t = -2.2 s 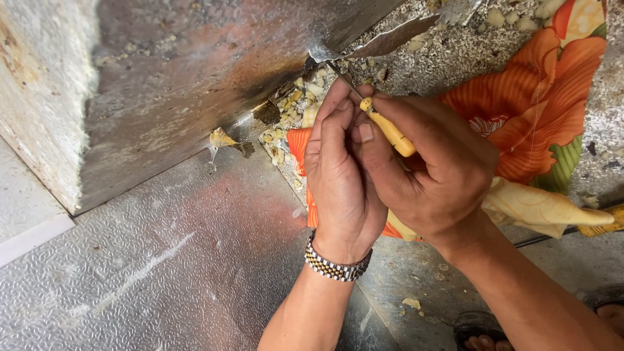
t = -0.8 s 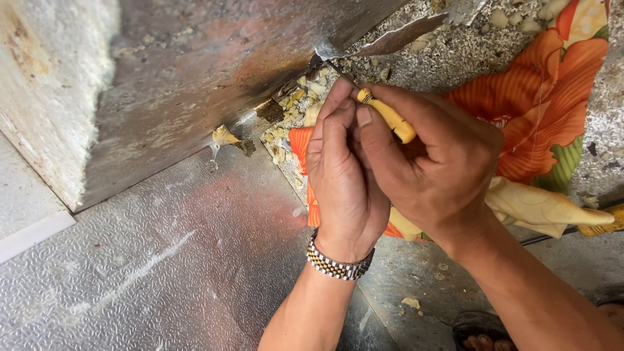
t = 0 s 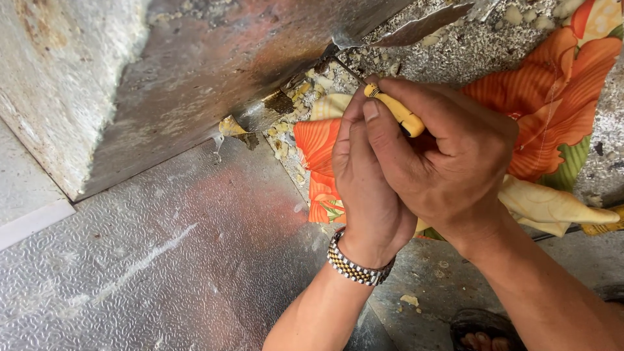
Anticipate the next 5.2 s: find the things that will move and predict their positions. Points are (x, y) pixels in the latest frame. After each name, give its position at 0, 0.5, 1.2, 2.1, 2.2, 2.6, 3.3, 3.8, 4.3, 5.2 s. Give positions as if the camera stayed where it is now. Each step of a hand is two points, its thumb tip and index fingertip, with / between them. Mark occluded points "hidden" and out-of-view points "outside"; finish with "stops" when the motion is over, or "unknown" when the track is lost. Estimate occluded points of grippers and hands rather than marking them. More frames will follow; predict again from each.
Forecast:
right hand: (384, 100)/(377, 82) (385, 102)/(386, 85) (379, 110)/(381, 93) (386, 105)/(386, 90) (387, 102)/(384, 87) (388, 105)/(380, 88) (385, 95)/(385, 80) (375, 98)/(378, 78) (380, 100)/(380, 83) (386, 96)/(389, 81)

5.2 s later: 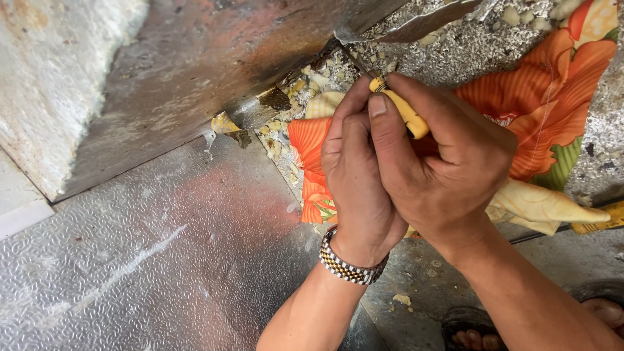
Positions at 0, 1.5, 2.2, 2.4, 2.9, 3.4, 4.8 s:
small yellow and blue screwdriver: (385, 92) (395, 99) (426, 81) (435, 71) (443, 56) (448, 47) (430, 63)
left hand: (366, 110)/(367, 86) (377, 109)/(381, 77) (406, 79)/(417, 63) (416, 67)/(426, 57) (426, 48)/(439, 28) (429, 46)/(446, 19) (414, 96)/(415, 81)
right hand: (386, 94)/(389, 79) (398, 103)/(399, 87) (434, 100)/(443, 71) (437, 89)/(447, 59) (445, 78)/(446, 49) (452, 71)/(462, 39) (456, 76)/(449, 48)

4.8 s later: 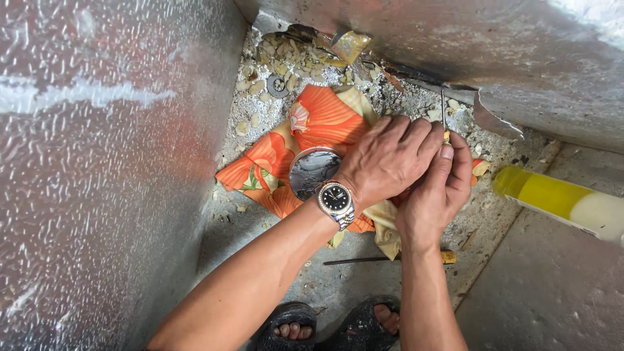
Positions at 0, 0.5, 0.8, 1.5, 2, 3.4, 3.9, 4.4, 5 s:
small yellow and blue screwdriver: (447, 135) (446, 137) (443, 134) (441, 134) (442, 135) (451, 158) (457, 161) (451, 148) (453, 138)
left hand: (432, 145)/(435, 137) (434, 144)/(433, 139) (430, 147)/(433, 137) (424, 125)/(430, 114) (441, 139)/(448, 128) (442, 135)/(443, 147) (427, 162)/(422, 138) outside/(447, 341) outside
right hand: (449, 151)/(450, 134) (446, 152)/(450, 137) (445, 150)/(446, 136) (444, 148)/(446, 134) (445, 149)/(446, 135) (446, 156)/(454, 144) (448, 164)/(453, 141) (448, 147)/(451, 139) (446, 131)/(449, 122)

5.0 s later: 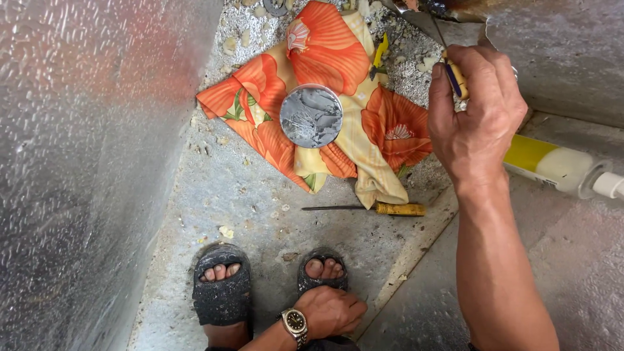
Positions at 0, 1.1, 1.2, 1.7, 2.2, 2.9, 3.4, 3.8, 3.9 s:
small yellow and blue screwdriver: (451, 70) (453, 69) (452, 68) (441, 66) (443, 68) (463, 59) (465, 54) (466, 59) (463, 59)
right hand: (446, 63)/(451, 51) (445, 62)/(451, 50) (443, 61)/(450, 49) (432, 62)/(437, 52) (433, 62)/(438, 52) (453, 53)/(457, 45) stops

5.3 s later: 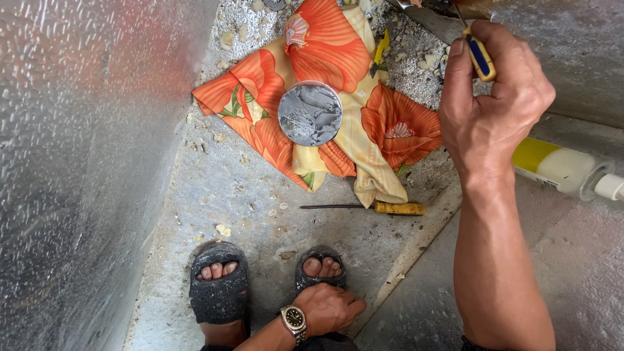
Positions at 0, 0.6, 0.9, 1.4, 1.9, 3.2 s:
small yellow and blue screwdriver: (473, 44) (481, 42) (479, 35) (477, 42) (459, 84) (427, 66)
left hand: (353, 312)/(351, 309) (354, 312)/(352, 309) (353, 312)/(352, 309) (367, 311)/(366, 303) (426, 91)/(427, 78) (422, 62)/(429, 41)
right hand: (465, 42)/(470, 28) (472, 35)/(474, 32) (470, 28)/(464, 18) (468, 37)/(464, 30) (449, 84)/(459, 66) (423, 63)/(429, 41)

